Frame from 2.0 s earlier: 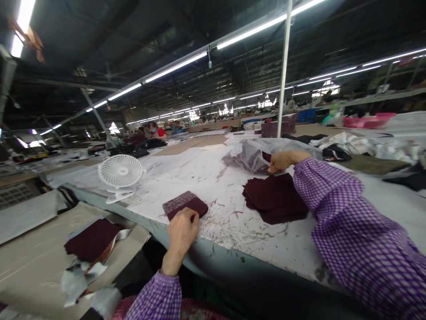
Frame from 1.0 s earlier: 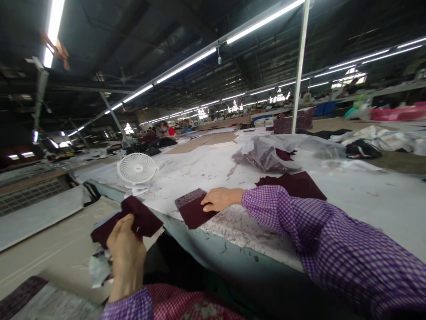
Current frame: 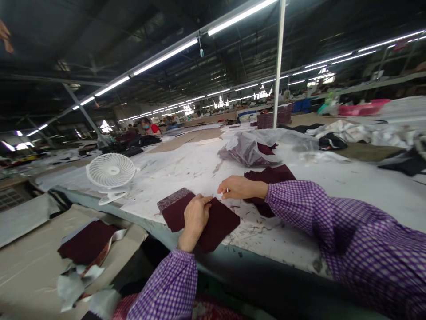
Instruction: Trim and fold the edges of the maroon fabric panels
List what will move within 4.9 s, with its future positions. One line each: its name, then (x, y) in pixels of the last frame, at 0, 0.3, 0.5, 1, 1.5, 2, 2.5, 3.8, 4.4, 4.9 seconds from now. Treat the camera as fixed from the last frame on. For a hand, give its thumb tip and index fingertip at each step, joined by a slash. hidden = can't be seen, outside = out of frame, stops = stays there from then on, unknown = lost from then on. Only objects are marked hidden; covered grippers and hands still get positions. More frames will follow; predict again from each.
maroon fabric panel: (216, 223) (218, 224) (219, 224) (219, 223) (212, 227) (209, 229) (213, 224) (267, 179) stops
maroon fabric panel: (175, 209) (175, 209) (175, 209) (175, 209) (175, 209) (175, 209) (175, 209) (180, 207) (175, 207) (109, 227)
left hand: (209, 204)/(214, 198) (211, 203)/(215, 204) (210, 204)/(216, 204) (210, 204)/(217, 205) (189, 216)/(195, 217) (179, 218)/(185, 218) (189, 217)/(189, 215) (178, 211)/(182, 213) (163, 209)/(167, 209) (120, 226)/(119, 228)
right hand: (223, 198)/(219, 194) (223, 196)/(218, 197) (220, 197)/(214, 199) (221, 200)/(217, 204) (220, 206)/(207, 210) (210, 210)/(194, 219) (214, 202)/(211, 200) unknown

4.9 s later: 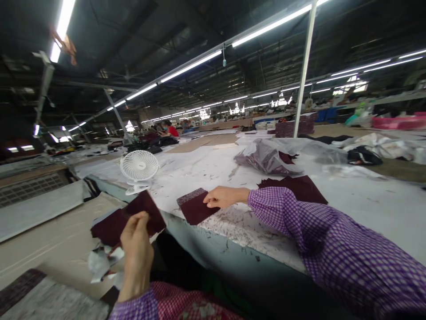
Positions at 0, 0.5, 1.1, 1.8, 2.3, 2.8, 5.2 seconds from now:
maroon fabric panel: (143, 213) (226, 221) (234, 227) (235, 229) (233, 228) (230, 228) (289, 196)
left hand: (148, 214)/(146, 216) (227, 228)/(231, 231) (223, 206)/(226, 203) (226, 207)/(229, 210) (217, 211)/(222, 213) (206, 218)/(210, 219) (194, 206)/(196, 208)
right hand: (208, 206)/(204, 205) (233, 216)/(221, 197) (241, 205)/(235, 205) (239, 202)/(232, 203) (239, 206)/(230, 208) unknown

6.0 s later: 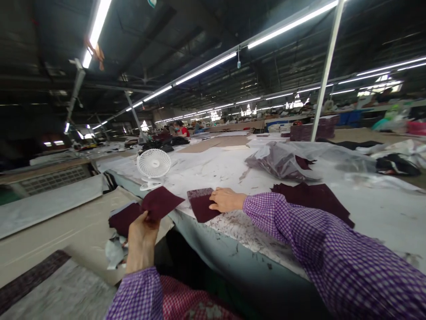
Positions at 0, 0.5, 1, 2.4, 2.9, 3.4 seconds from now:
maroon fabric panel: (160, 203) (207, 206) (239, 219) (245, 232) stops
left hand: (155, 210)/(152, 208) (209, 218)/(210, 220) (246, 233)/(250, 235) (235, 209)/(243, 208) stops
right hand: (210, 207)/(212, 204) (215, 196)/(215, 198) (241, 213)/(233, 202) (253, 203)/(251, 206) (249, 205)/(242, 206) (249, 206)/(242, 207)

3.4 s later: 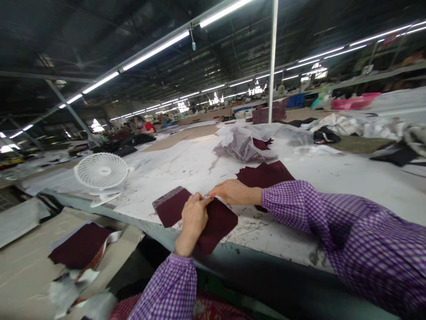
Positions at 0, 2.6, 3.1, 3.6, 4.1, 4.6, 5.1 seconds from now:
maroon fabric panel: (215, 224) (215, 227) (266, 183) (265, 173) stops
maroon fabric panel: (170, 206) (170, 206) (171, 201) (168, 204) (152, 209) (165, 206) (169, 206)
left hand: (205, 202)/(214, 199) (184, 214)/(184, 210) (179, 208)/(183, 210) (174, 207)/(175, 209) (141, 210)/(144, 213) (162, 207)/(166, 208) (169, 211)/(174, 204)
right hand: (217, 196)/(211, 199) (214, 206)/(213, 203) (261, 153)/(266, 157) (188, 201)/(189, 203) (180, 205)/(179, 204) (177, 205)/(161, 190) (168, 193)/(163, 194)

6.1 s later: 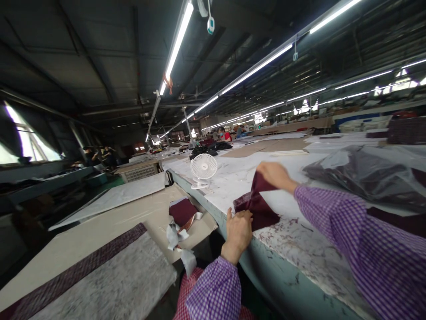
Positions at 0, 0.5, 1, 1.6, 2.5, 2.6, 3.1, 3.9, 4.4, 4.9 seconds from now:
maroon fabric panel: (295, 190) (322, 174) (300, 262) (314, 272) (317, 268) (318, 267) (314, 266) (313, 268) (308, 267) (307, 265)
left hand: (251, 219)/(256, 215) (259, 213)/(261, 211) (274, 243)/(268, 224) (289, 229)/(284, 222) (295, 229)/(298, 235) (294, 229)/(297, 235) (284, 231)/(290, 237) (266, 235)/(270, 243) (260, 236)/(266, 240) (268, 246)/(272, 235)

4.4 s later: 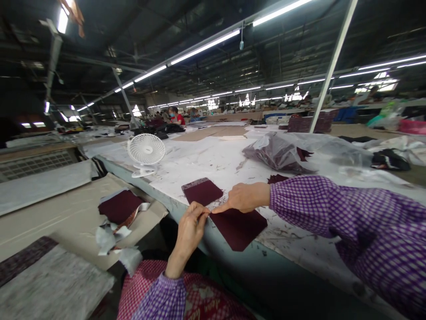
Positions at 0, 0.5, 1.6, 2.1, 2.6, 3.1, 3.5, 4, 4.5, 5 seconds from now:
maroon fabric panel: (238, 226) (238, 225) (302, 194) (302, 185) stops
maroon fabric panel: (202, 191) (202, 191) (205, 188) (208, 193) (168, 190) (199, 199) (235, 208) (241, 222) stops
left hand: (206, 212)/(210, 214) (212, 218)/(216, 208) (199, 191)/(199, 194) (198, 193)/(200, 195) (164, 194)/(164, 188) unknown
right hand: (237, 203)/(218, 211) (246, 199)/(226, 201) (292, 170)/(296, 173) (220, 181)/(211, 183) (203, 197)/(205, 195) (205, 178)/(204, 184) (240, 205)/(228, 186) (247, 204)/(234, 189) (250, 195)/(249, 201) (244, 196)/(240, 198)

